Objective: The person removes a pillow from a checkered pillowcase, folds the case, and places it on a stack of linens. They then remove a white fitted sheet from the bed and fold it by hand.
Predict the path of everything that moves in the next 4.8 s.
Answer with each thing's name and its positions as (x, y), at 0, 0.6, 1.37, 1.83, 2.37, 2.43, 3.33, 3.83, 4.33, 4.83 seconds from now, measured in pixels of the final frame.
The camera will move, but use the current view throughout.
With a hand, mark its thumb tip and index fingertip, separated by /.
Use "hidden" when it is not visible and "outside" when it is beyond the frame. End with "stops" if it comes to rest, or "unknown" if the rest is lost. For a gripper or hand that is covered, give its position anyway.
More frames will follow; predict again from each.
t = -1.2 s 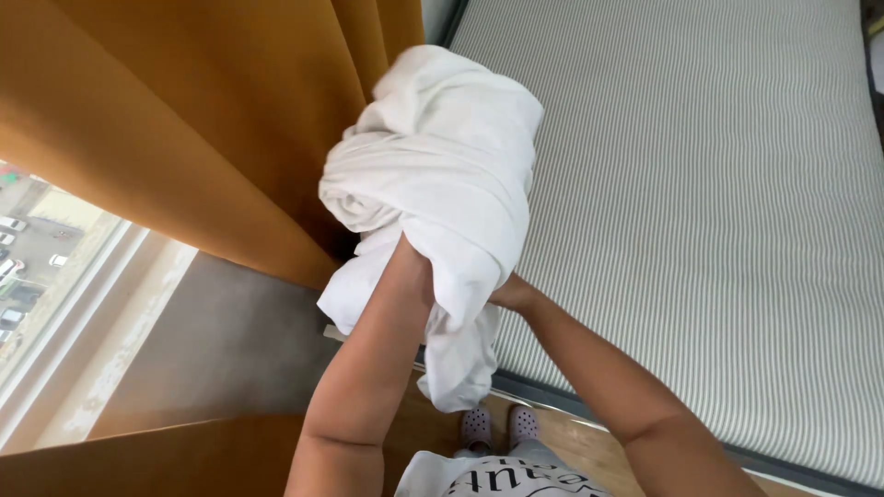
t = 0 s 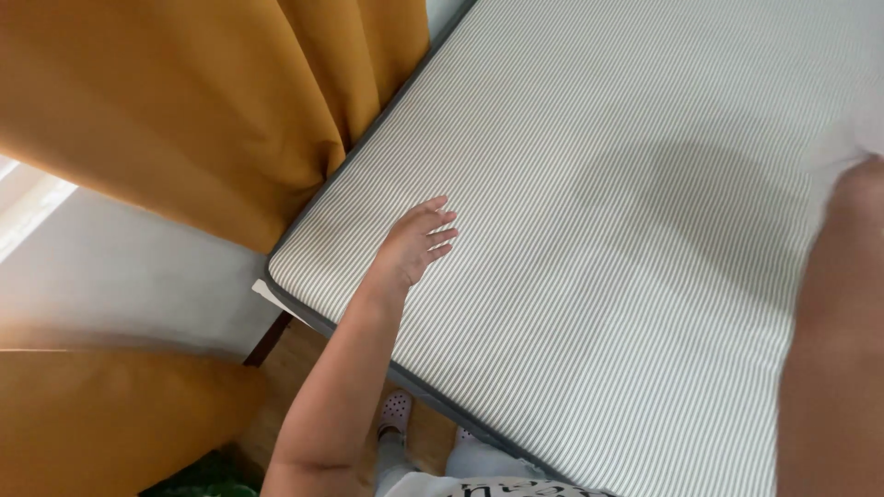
white fitted sheet: hidden (266, 365) (712, 287) outside (300, 390) (280, 397) (544, 355) (644, 339) (611, 423) outside
left hand: (442, 214)/(445, 203) (308, 293)/(309, 276) (384, 264)/(387, 238) (441, 309)/(445, 282) (426, 346)/(425, 314) (420, 352)/(419, 316) (592, 344)/(585, 315) (613, 363)/(603, 334) (633, 357)/(624, 321) (782, 360)/(763, 327)

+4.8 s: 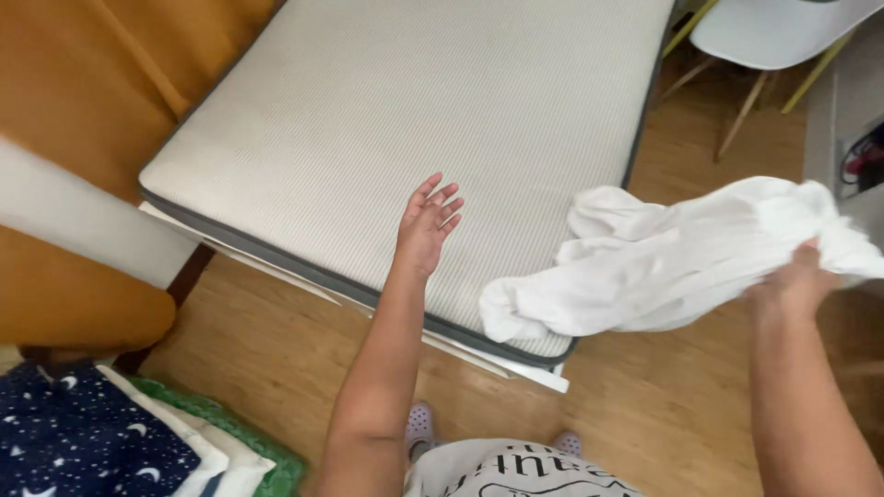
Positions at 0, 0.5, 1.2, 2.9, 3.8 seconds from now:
white fitted sheet: (684, 260) outside (780, 164) outside hidden
left hand: (440, 196)/(439, 177) (575, 201)/(571, 185) (652, 108)/(644, 99) outside outside
right hand: (810, 230)/(807, 219) outside outside/(867, 78) outside unknown

